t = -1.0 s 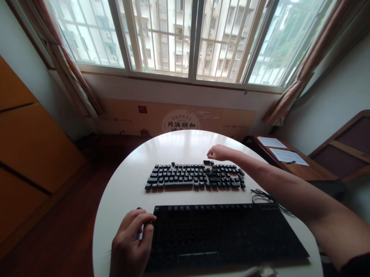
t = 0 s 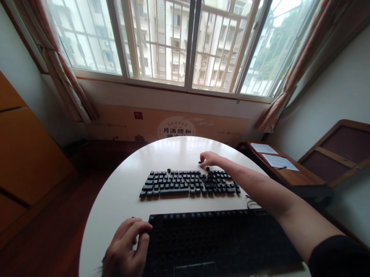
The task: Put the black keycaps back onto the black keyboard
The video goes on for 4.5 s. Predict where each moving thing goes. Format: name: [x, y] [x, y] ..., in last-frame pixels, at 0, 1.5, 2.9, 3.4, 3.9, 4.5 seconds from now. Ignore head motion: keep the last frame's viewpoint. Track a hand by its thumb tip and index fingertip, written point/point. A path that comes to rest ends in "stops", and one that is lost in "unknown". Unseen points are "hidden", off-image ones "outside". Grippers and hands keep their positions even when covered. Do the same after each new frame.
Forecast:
wide black keycap: [201, 162] [204, 168] [210, 172] hidden hidden hidden
small black keycap: [208, 168] hidden [211, 166] [217, 163] [253, 209] [252, 209]
left hand: [143, 232]/[148, 230] [143, 231]/[148, 231] [142, 231]/[147, 229] [143, 227]/[148, 226] [136, 227]/[141, 226] [138, 227]/[143, 226]
right hand: [201, 167]/[201, 163] [204, 170]/[204, 166] [210, 168]/[207, 168] [217, 164]/[215, 164] [255, 212]/[255, 211] [256, 213]/[253, 210]

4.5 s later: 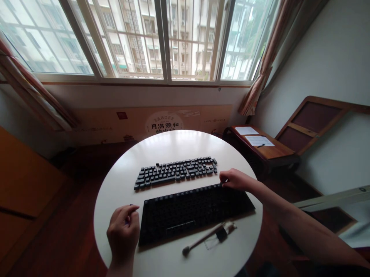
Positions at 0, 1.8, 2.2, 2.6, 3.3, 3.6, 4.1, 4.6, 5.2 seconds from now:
small black keycap: [142, 168] [142, 170] [141, 170] [144, 207] [146, 212] stops
left hand: [134, 211]/[138, 210] [144, 167]/[141, 168] [145, 166]/[142, 168] [143, 208]/[146, 203] [146, 213]/[150, 210] [144, 214]/[150, 209] [127, 214]/[131, 204] [145, 169]/[144, 168] [148, 166]/[145, 166]

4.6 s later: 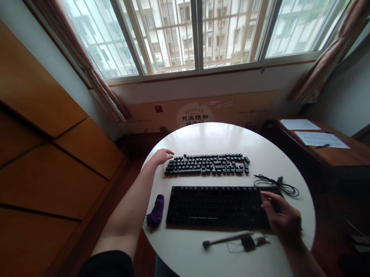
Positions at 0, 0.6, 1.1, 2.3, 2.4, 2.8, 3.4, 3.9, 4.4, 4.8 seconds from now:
small black keycap: [176, 157] [176, 157] [176, 156] [174, 164] [175, 180] [176, 193] stops
left hand: [174, 156]/[173, 155] [176, 154]/[174, 153] [178, 155]/[176, 155] [175, 168]/[177, 164] [174, 182]/[178, 178] [176, 196]/[180, 192] [177, 197]/[180, 194] [176, 196]/[181, 194] [177, 173]/[177, 173] [179, 156]/[179, 155]

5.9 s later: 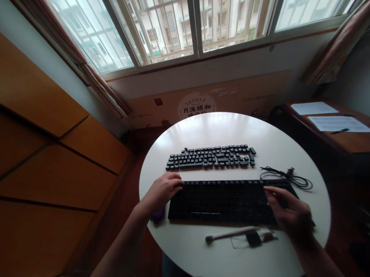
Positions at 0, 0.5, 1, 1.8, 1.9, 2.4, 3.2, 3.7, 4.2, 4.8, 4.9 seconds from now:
small black keycap: hidden hidden hidden hidden hidden [183, 152] [181, 152] [189, 182] [184, 200] [185, 189] [185, 190]
left hand: [181, 188]/[183, 186] [181, 190]/[183, 188] [181, 189]/[183, 188] [182, 190]/[185, 189] [183, 190]/[185, 190] [178, 161]/[178, 160] [184, 149]/[181, 149] [193, 184]/[190, 182] [187, 202]/[186, 201] [167, 190]/[171, 187] [168, 190]/[172, 186]
right hand: [267, 196]/[266, 191] [268, 195]/[266, 190] [268, 196]/[266, 191] [269, 195]/[266, 191] [268, 195]/[266, 191] [267, 195]/[264, 191] [267, 195]/[264, 190] [228, 205]/[221, 200] [185, 206]/[188, 208] [190, 193]/[185, 193] [191, 193]/[185, 194]

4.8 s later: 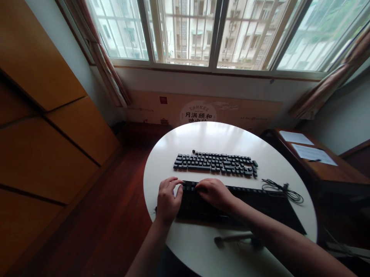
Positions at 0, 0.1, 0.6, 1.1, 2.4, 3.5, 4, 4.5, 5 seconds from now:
small black keycap: [194, 152] [194, 152] [194, 152] [193, 151] [203, 190] [197, 189] stops
small black keycap: hidden hidden hidden hidden [196, 153] [196, 153] [196, 153] [204, 183] [204, 189]
left hand: [180, 186]/[183, 183] [180, 186]/[183, 183] [182, 187]/[184, 183] [181, 187]/[184, 185] [191, 194]/[190, 178] [192, 195]/[191, 181] stops
right hand: [201, 192]/[195, 192] [201, 192]/[195, 192] [198, 188]/[197, 189] [194, 149]/[195, 150] [205, 194]/[205, 191] [202, 154]/[199, 154] [197, 153]/[196, 152] [205, 182]/[204, 181] [207, 192]/[206, 193]

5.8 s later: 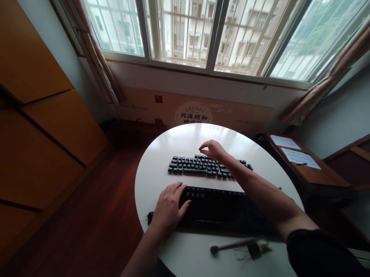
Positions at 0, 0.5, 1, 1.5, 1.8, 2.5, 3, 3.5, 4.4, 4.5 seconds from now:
small black keycap: [196, 156] [195, 155] [209, 179] [208, 194] stops
small black keycap: hidden hidden [200, 156] [200, 156] [200, 156] [200, 156] [199, 155] [217, 189] [213, 195] [213, 195]
left hand: [187, 198]/[187, 185] [186, 199]/[187, 186] [188, 199]/[187, 186] [188, 198]/[187, 186] [188, 199]/[187, 186] [186, 198]/[187, 185] [186, 198]/[187, 186] [170, 187]/[174, 179] [166, 186]/[170, 180] [166, 187]/[171, 180]
right hand: [202, 151]/[200, 151] [197, 156]/[194, 155] [212, 179]/[212, 178] [212, 197]/[211, 197] [210, 197]/[209, 195] [206, 156]/[203, 156] [200, 154]/[197, 153] [219, 190]/[217, 190] [217, 195]/[216, 197] [216, 195]/[216, 198]

